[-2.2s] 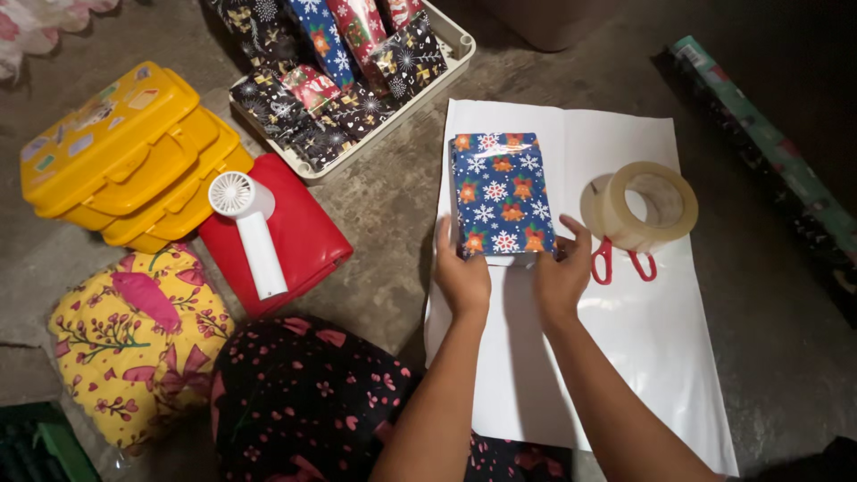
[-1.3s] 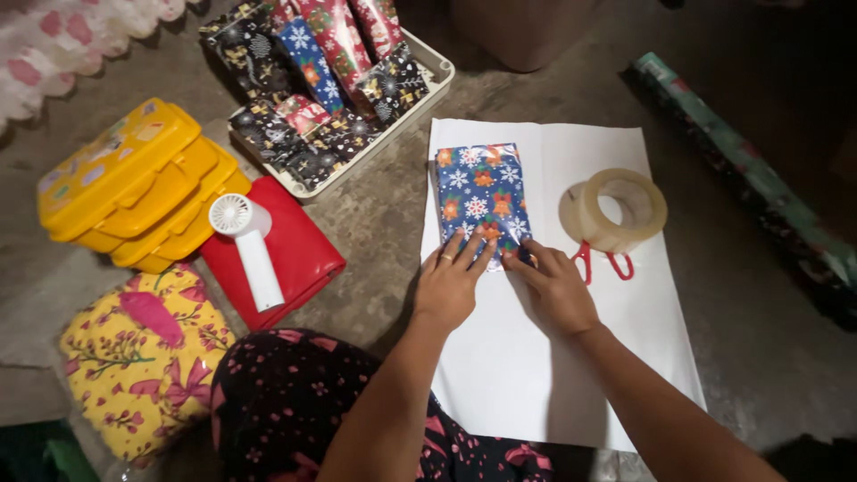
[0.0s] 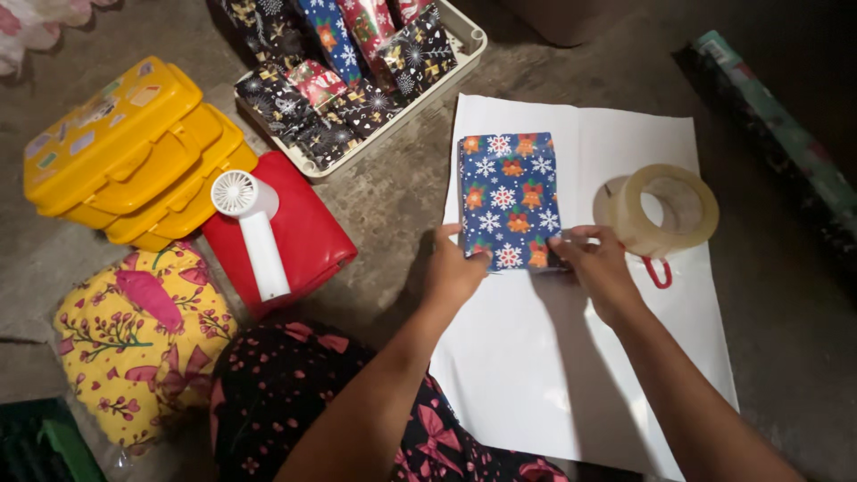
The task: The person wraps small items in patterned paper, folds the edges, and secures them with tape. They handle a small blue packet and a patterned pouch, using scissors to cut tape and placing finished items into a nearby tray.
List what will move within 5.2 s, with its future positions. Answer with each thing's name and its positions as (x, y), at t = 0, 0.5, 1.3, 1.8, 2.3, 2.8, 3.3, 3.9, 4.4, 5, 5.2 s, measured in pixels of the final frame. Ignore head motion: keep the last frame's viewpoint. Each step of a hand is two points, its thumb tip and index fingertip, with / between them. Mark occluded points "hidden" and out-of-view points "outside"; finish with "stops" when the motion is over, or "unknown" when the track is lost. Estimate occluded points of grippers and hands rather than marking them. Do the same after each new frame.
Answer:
left hand: (488, 251)/(457, 227) (485, 258)/(456, 225) (484, 251)/(450, 207) (491, 276)/(521, 221) (512, 274)/(525, 235) (481, 260)/(459, 243) (488, 263)/(465, 258) (492, 262)/(462, 236) (498, 258)/(492, 221) (500, 269)/(504, 235) (492, 270)/(498, 229)
right hand: (557, 240)/(572, 231) (539, 257)/(556, 233) (545, 280)/(539, 258) (551, 276)/(549, 264) (546, 277)/(561, 265) (545, 267)/(560, 270) (550, 266)/(558, 268) (538, 273)/(553, 262) (539, 264)/(549, 256) (536, 266)/(527, 249) (539, 271)/(535, 242)

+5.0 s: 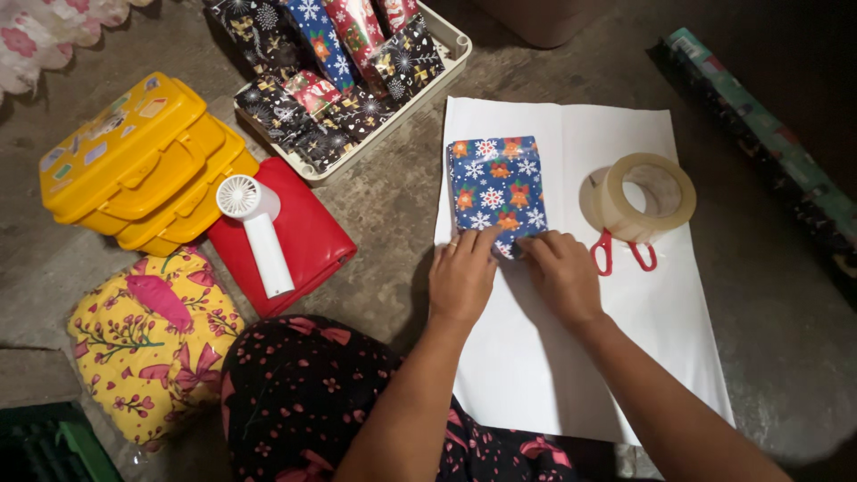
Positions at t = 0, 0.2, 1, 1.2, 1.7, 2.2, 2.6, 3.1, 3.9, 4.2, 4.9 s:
blue snowflake wrapping paper pouch: (497, 197) (497, 202) (496, 200) (495, 197) (504, 188) (501, 169) (531, 143) (558, 166) (611, 147) (589, 110) (625, 124)
light blue Johnson's packet: hidden hidden hidden hidden hidden (521, 185) (537, 132) (554, 167) (589, 240) (576, 225) hidden
left hand: (494, 261)/(496, 227) (486, 262)/(490, 221) (481, 258)/(475, 215) (498, 245)/(459, 196) (482, 226)/(485, 222) (474, 184)/(478, 170) (483, 140)/(502, 142) (505, 144)/(489, 123) (607, 113)/(579, 76) (564, 66)/(544, 42) (581, 113)/(577, 92)
right hand: (529, 257)/(520, 240) (532, 262)/(527, 233) (540, 258)/(539, 226) (539, 252)/(545, 216) (553, 228)/(558, 210) (563, 155)/(579, 121) (576, 113)/(580, 87) (596, 86)/(611, 45) (710, 11)/outside (635, 162)/(661, 105) (576, 165)/(585, 148)

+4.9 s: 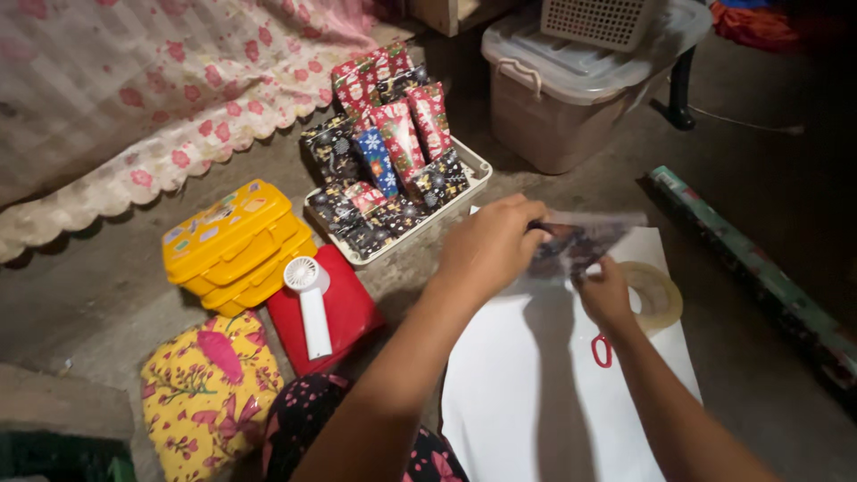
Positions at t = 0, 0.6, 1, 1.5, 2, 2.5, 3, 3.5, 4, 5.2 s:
blue snowflake wrapping paper pouch: (573, 244) (592, 268) (598, 296) (585, 294) (583, 300) (569, 305) (568, 311) (578, 288) (576, 287) (574, 295)
left hand: (544, 235)/(542, 222) (571, 232)/(566, 215) (558, 261)/(561, 253) (593, 244)/(615, 225) (621, 244)/(610, 228) (611, 249)/(600, 232) (610, 225)/(590, 207) (555, 246)/(515, 223) (552, 241)/(527, 219) (549, 244)/(534, 231)
right hand: (573, 275)/(581, 262) (656, 226)/(696, 198) (649, 262)/(699, 238) (634, 248)/(649, 229) (641, 256)/(662, 230) (620, 264)/(633, 250) (658, 253)/(662, 253) (675, 251)/(683, 249) (675, 250)/(682, 250) (668, 252)/(669, 250)

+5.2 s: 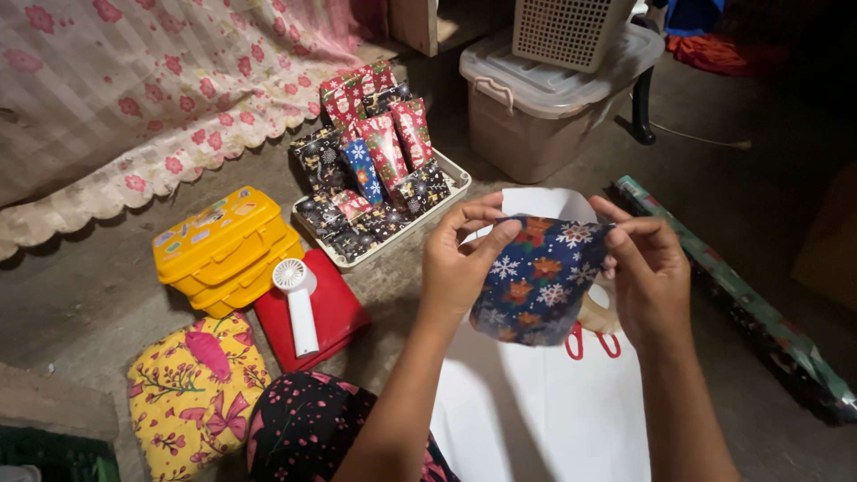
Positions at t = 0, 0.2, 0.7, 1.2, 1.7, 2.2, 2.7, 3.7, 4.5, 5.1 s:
blue snowflake wrapping paper pouch: (538, 274) (539, 266) (489, 279) (460, 278) (462, 264) (498, 265) (494, 309) (490, 230) (506, 299) (505, 301)
left hand: (514, 228)/(503, 219) (523, 240)/(509, 216) (445, 254)/(445, 250) (422, 276)/(438, 270) (440, 272)/(416, 272) (475, 258)/(441, 220) (480, 257)/(481, 256) (458, 260)/(459, 248) (494, 364)/(506, 351) (495, 365)/(503, 355)
right hand: (617, 235)/(618, 233) (617, 228)/(619, 226) (563, 283)/(564, 274) (538, 289)/(530, 298) (524, 270)/(515, 274) (541, 260)/(536, 248) (538, 258)/(544, 246) (555, 255)/(558, 247) (537, 368)/(528, 351) (526, 367)/(524, 356)

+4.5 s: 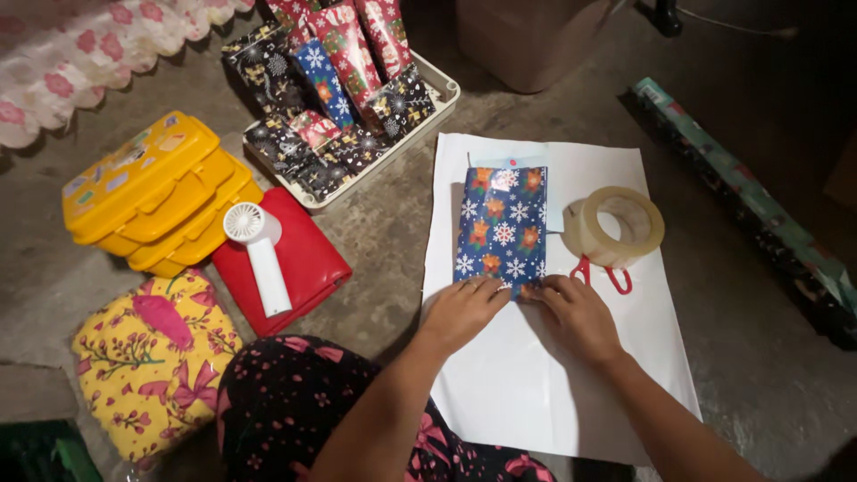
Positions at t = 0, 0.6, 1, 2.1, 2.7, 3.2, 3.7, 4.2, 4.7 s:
blue snowflake wrapping paper pouch: (502, 233) (500, 234) (498, 234) (508, 247) (486, 269) (485, 261) stops
left hand: (490, 305)/(503, 291) (491, 304)/(499, 293) (476, 303)/(485, 297) (478, 273)/(471, 270) (463, 258)/(435, 221) (459, 256)/(433, 214) (442, 223)/(438, 206) (432, 219)/(436, 218) (445, 226)/(446, 217)
right hand: (539, 307)/(529, 290) (525, 306)/(523, 295) (525, 302)/(523, 293) (541, 262)/(538, 272) (523, 285)/(529, 262) (518, 243)/(508, 229) (520, 248)/(517, 231) (539, 223)/(536, 229) (519, 236)/(517, 240)

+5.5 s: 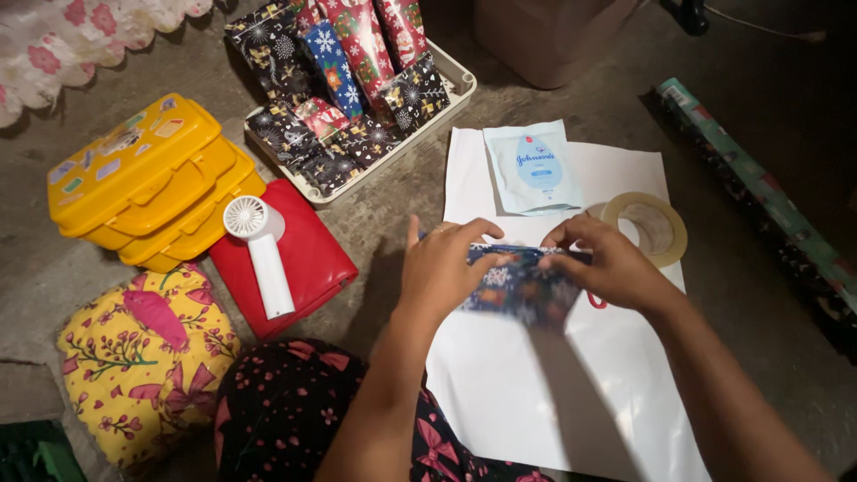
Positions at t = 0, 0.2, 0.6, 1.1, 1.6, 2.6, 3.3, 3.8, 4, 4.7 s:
blue snowflake wrapping paper pouch: (520, 284) (518, 277) (516, 288) (513, 288) (515, 289) (511, 275) (502, 278) (485, 240) (486, 240) (481, 244)
left hand: (507, 259)/(499, 243) (501, 260)/(491, 252) (485, 248)/(478, 241) (502, 264)/(498, 250) (482, 248)/(474, 250) (467, 232)/(466, 231) (439, 205)/(438, 199) (517, 294)/(516, 258) (514, 298)/(514, 261) (484, 293)/(473, 254)
right hand: (545, 266)/(548, 254) (546, 260)/(555, 258) (554, 252)/(557, 256) (536, 261)/(535, 257) (549, 247)/(547, 248) (593, 232)/(594, 235) (568, 255)/(564, 256) (537, 268)/(543, 263) (533, 283)/(545, 266) (510, 265)/(498, 236)

